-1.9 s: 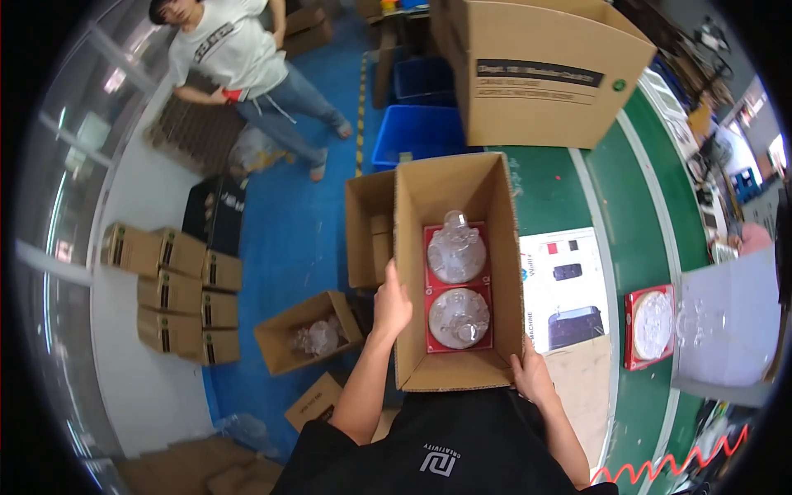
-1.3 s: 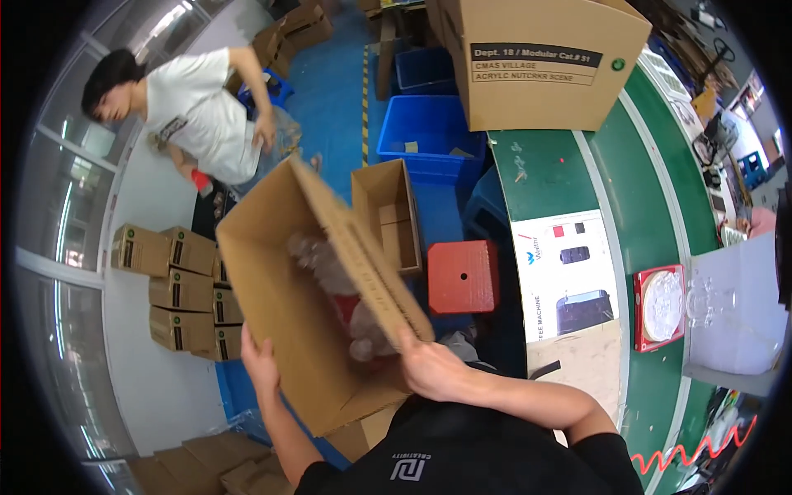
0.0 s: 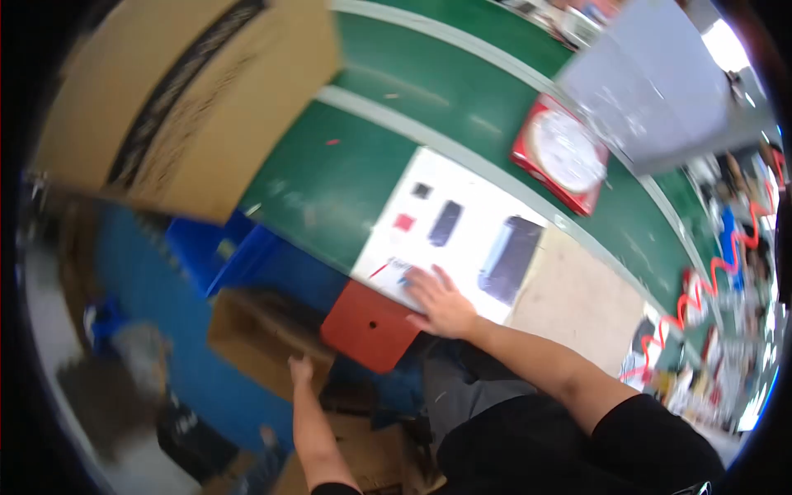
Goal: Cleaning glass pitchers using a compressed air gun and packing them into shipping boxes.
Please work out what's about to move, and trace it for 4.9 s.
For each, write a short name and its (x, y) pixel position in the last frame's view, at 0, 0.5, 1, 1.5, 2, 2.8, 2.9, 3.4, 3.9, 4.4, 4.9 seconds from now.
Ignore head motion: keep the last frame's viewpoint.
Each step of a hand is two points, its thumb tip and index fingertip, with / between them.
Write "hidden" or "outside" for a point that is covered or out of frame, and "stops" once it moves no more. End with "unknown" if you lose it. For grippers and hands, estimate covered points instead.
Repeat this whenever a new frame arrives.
open cardboard shipping box: (266, 340) (264, 326) (253, 336) (270, 313) (401, 326) (451, 371) (463, 374) (516, 366) (661, 372) stops
clear nutcracker figure on red base: (575, 142) (575, 142) (575, 142) (575, 142) (528, 121) (608, 247) (612, 261) (561, 251) (585, 255) (621, 264) (612, 263)
left hand: (306, 351)/(292, 352) (312, 330)/(311, 333) (246, 367)/(241, 367) (200, 388)/(186, 371) (356, 360)/(324, 328) (439, 327)/(419, 322) (436, 335)/(425, 333) (446, 347)/(429, 367) (536, 324)/(534, 311) (586, 311)/(591, 292) (671, 269)/(680, 225)
right hand: (412, 317)/(411, 285) (414, 314)/(409, 286) (406, 310)/(401, 283) (430, 270)/(428, 258) (596, 61)/(617, 46) (663, 235)/(685, 222) (656, 260)/(680, 245) (585, 316)/(580, 318) (576, 315)/(570, 320) (582, 348)/(579, 350) (583, 306)/(583, 305)

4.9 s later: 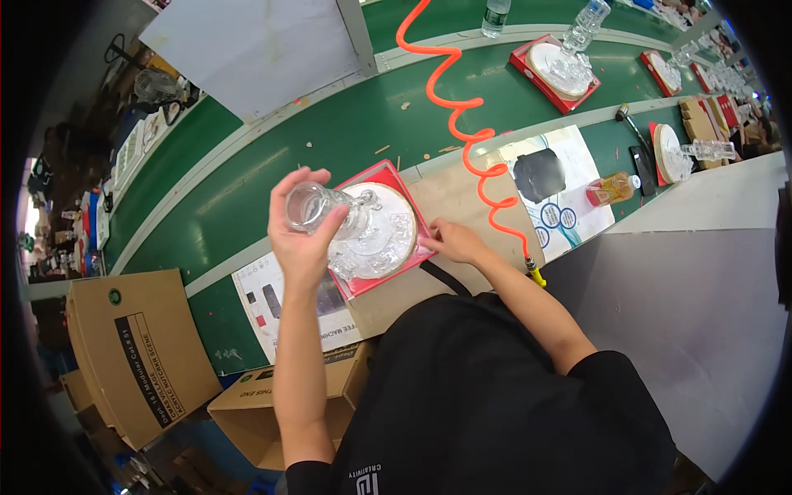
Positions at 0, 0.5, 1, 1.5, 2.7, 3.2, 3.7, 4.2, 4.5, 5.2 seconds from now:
clear nutcracker figure on red base: (356, 225) (383, 243) (389, 241) (385, 243) (387, 242) (390, 252) (391, 258) (389, 249) (396, 219) (395, 218)
left hand: (347, 209)/(306, 170) (389, 245)/(359, 218) (398, 246)/(359, 213) (395, 244)/(359, 212) (397, 246)/(361, 211) (398, 280)/(363, 251) (411, 304)/(375, 279) (386, 247)/(356, 217) (409, 196)/(366, 163) (403, 194)/(373, 174)
right hand: (426, 238)/(436, 228) (450, 263)/(458, 257) (434, 202)/(439, 197) (430, 187)/(426, 179) (450, 259)/(454, 246) (434, 210)/(429, 192) (428, 208)/(417, 197) (418, 193)/(421, 177) (405, 191)/(439, 162) (417, 188)/(436, 164)

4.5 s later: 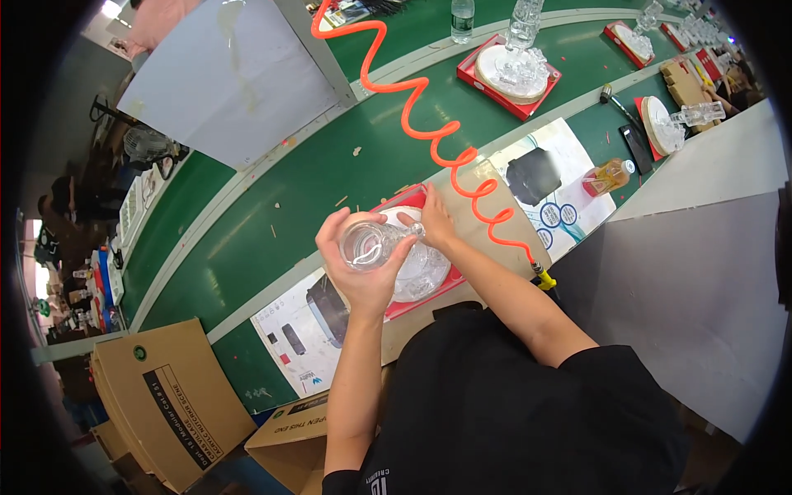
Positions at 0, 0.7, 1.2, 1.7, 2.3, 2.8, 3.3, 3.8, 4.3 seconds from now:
clear nutcracker figure on red base: (396, 250) (394, 249) (400, 247) (392, 250) (393, 251) (389, 263) (391, 261) (401, 262) (410, 263)
yellow air gun with coiled orange hose: (544, 280) (544, 280) (544, 280) (544, 280) (539, 279) (543, 274) (554, 291) (614, 281) (573, 360)
left hand: (400, 234)/(352, 212) (395, 232)/(361, 220) (402, 231)/(356, 208) (392, 297)/(365, 270) (388, 309)/(351, 272) (389, 266)/(346, 228) (389, 263)/(343, 226) unknown
right hand: (402, 217)/(431, 182) (414, 212)/(428, 184) (416, 210)/(430, 182) (423, 299)/(414, 279) (522, 291)/(542, 287) (527, 282)/(533, 264) (549, 311)/(550, 307) (678, 256)/(565, 225) (619, 340)/(492, 251)

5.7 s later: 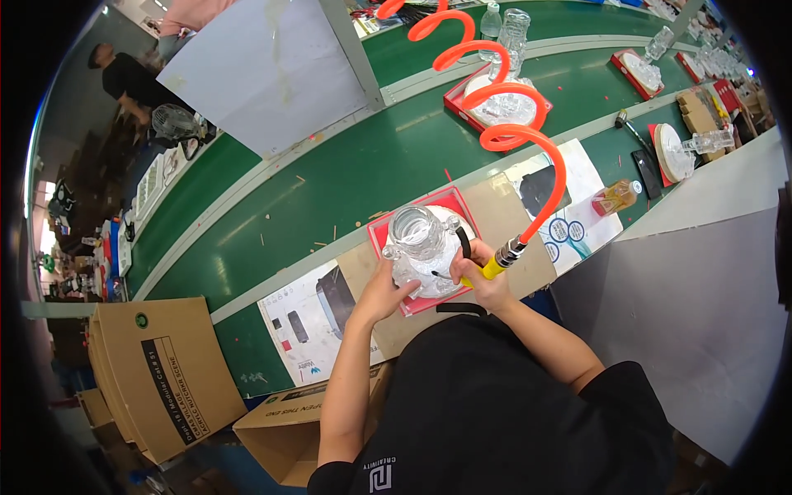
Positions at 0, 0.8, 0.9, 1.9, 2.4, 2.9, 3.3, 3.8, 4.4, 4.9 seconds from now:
yellow air gun with coiled orange hose: (485, 269) (487, 244) (486, 246) (490, 253) (474, 277) (489, 280) (524, 244) (482, 172) (461, 161) (568, 294)
left hand: (415, 281)/(401, 251) (418, 282)/(399, 249) (419, 282)/(399, 250) (420, 282)/(397, 248) (419, 283)/(396, 249) (418, 280)/(398, 253) (419, 283)/(399, 254) (421, 291)/(398, 267) (419, 298)/(401, 266) (429, 257)/(379, 192)
right hand: (458, 262)/(461, 263) (465, 234)/(467, 241) (462, 237)/(465, 244) (473, 240)/(473, 246) (457, 267)/(456, 274) (471, 272)/(472, 278) (515, 229)/(512, 240) (468, 167)/(470, 179) (444, 163)/(444, 170) (555, 300)/(557, 304)

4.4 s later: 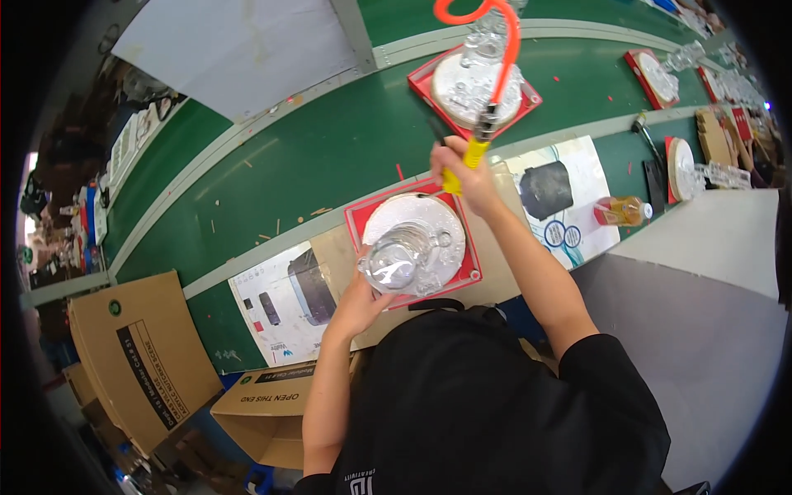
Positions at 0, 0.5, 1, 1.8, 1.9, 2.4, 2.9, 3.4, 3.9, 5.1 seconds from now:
open cardboard shipping box: (272, 413) (272, 413) (272, 413) (272, 413) (272, 413) (309, 427) (301, 431) (299, 432) (296, 424) (287, 424)
clear nutcracker figure on red base: (408, 247) (418, 263) (371, 305) (235, 473) (248, 477) (281, 470) (269, 437) (287, 403) (304, 380) (288, 411)
clear nutcracker figure on red base: (476, 82) (476, 82) (476, 82) (476, 82) (476, 82) (476, 82) (476, 82) (476, 82) (476, 82) (410, 91)
yellow air gun with coiled orange hose: (464, 165) (554, 306) (529, 290) (498, 335) stops
left hand: (396, 295)/(378, 257) (412, 278)/(356, 198) (363, 316)/(305, 291) unknown
right hand: (440, 152)/(438, 159) (539, 305)/(540, 308) (518, 293)/(528, 281) (394, 354)/(377, 343) (343, 385)/(320, 369) (326, 391)/(311, 380) (327, 386)/(312, 376) (336, 380)/(316, 374) (336, 382)/(320, 376) (383, 40)/(394, 1)

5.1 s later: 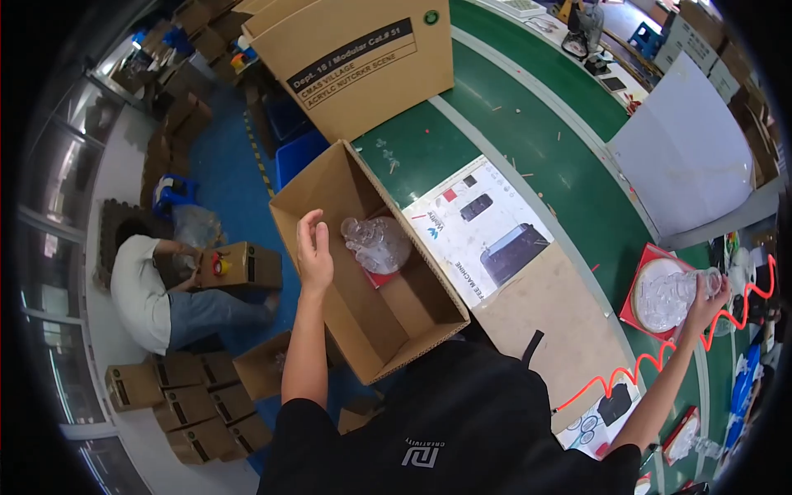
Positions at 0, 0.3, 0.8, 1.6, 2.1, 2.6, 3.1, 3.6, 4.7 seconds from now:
clear nutcracker figure on red base: (668, 293) (637, 283) (582, 316) (549, 320) (543, 319) (544, 316) (571, 329) (542, 316) (573, 328)
left hand: (323, 223)/(319, 211) (368, 224)/(382, 213) (594, 341)/(617, 271) (597, 345)/(619, 312) stops
right hand: (703, 274)/(721, 273) (690, 304)/(716, 300) (613, 319)/(650, 303) (550, 369)/(551, 367) (540, 379)/(542, 377) (532, 375)/(531, 373) (540, 386)/(544, 382) (535, 371)/(535, 373) (545, 405)/(548, 403)

